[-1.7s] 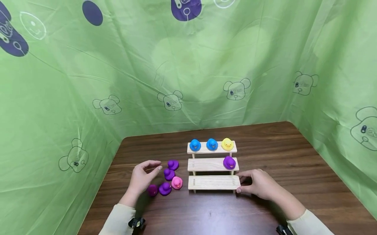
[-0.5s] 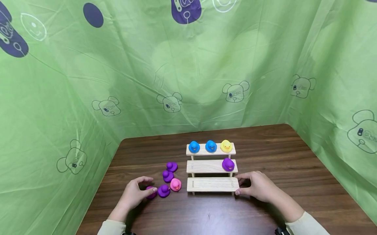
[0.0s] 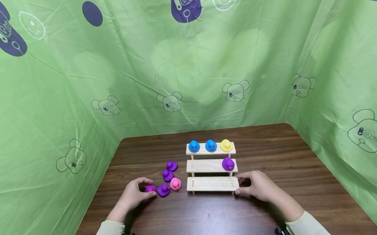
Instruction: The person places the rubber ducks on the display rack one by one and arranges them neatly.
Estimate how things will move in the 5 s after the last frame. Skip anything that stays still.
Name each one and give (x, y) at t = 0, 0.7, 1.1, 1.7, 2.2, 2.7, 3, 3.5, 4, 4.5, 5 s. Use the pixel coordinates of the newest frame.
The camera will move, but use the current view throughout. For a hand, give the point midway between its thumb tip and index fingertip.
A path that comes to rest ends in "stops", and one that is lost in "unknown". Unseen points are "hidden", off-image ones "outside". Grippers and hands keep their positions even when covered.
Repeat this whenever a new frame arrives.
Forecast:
magenta rubber duck: (150, 190) (151, 187) (152, 183) (160, 174) (171, 169) (181, 164) (187, 163) (198, 163) (206, 163) (213, 164) (214, 164)
left hand: (152, 190) (150, 189) (152, 184) (159, 175) (170, 170) (180, 165) (186, 164) (199, 164) (207, 164) (214, 165) (215, 165)

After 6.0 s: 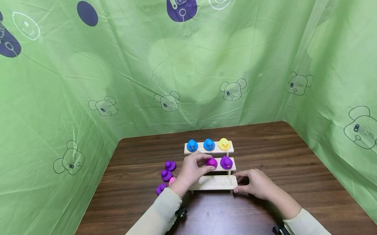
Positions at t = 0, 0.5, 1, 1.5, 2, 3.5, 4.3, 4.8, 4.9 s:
purple rubber duck: (167, 175) (167, 175) (167, 175) (167, 175) (165, 174) (162, 174) (161, 171) (166, 165) (168, 164)
left hand: (213, 164) (204, 164) (179, 164) (164, 172) (162, 175) (161, 175) (160, 172) (165, 166) (167, 165)

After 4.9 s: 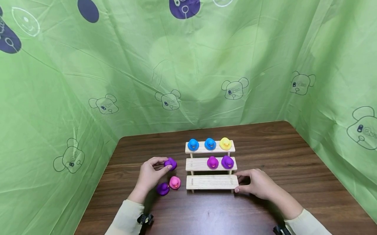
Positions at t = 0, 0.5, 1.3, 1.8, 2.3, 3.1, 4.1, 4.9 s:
purple rubber duck: (169, 163) (180, 162) (193, 162) stops
left hand: (168, 164) (179, 164) (192, 162) (194, 163) (194, 163) (184, 161) (165, 163) (168, 166)

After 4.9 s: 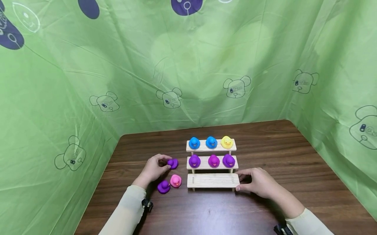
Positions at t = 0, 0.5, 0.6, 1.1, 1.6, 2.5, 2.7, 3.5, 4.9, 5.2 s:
purple rubber duck: (173, 163) (166, 161) (167, 162) (166, 163) (169, 163) (181, 170) (177, 168) (195, 176) (225, 180) (227, 180)
left hand: (169, 164) (165, 162) (165, 163) (165, 163) (167, 164) (180, 171) (177, 170) (195, 178) (226, 183) (228, 182)

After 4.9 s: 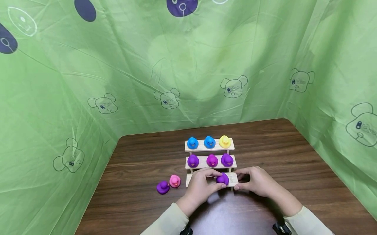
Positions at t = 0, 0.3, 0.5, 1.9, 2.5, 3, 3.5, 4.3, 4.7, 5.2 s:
left hand: (224, 182) (227, 181) (228, 181) (231, 181) (230, 180) (225, 182) (210, 182) (167, 176) (160, 181) (159, 184)

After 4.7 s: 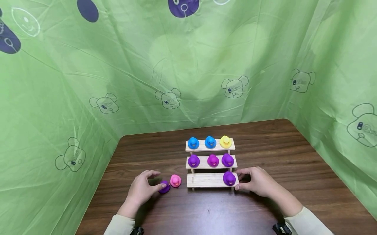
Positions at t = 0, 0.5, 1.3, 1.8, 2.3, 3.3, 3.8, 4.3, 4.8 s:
purple rubber duck: (164, 187) (161, 185) (160, 184) (160, 184) (161, 184) (169, 179) (179, 180) (191, 183) (203, 183)
left hand: (161, 181) (160, 184) (160, 185) (160, 183) (161, 183) (170, 180) (180, 182) (192, 185) (205, 185)

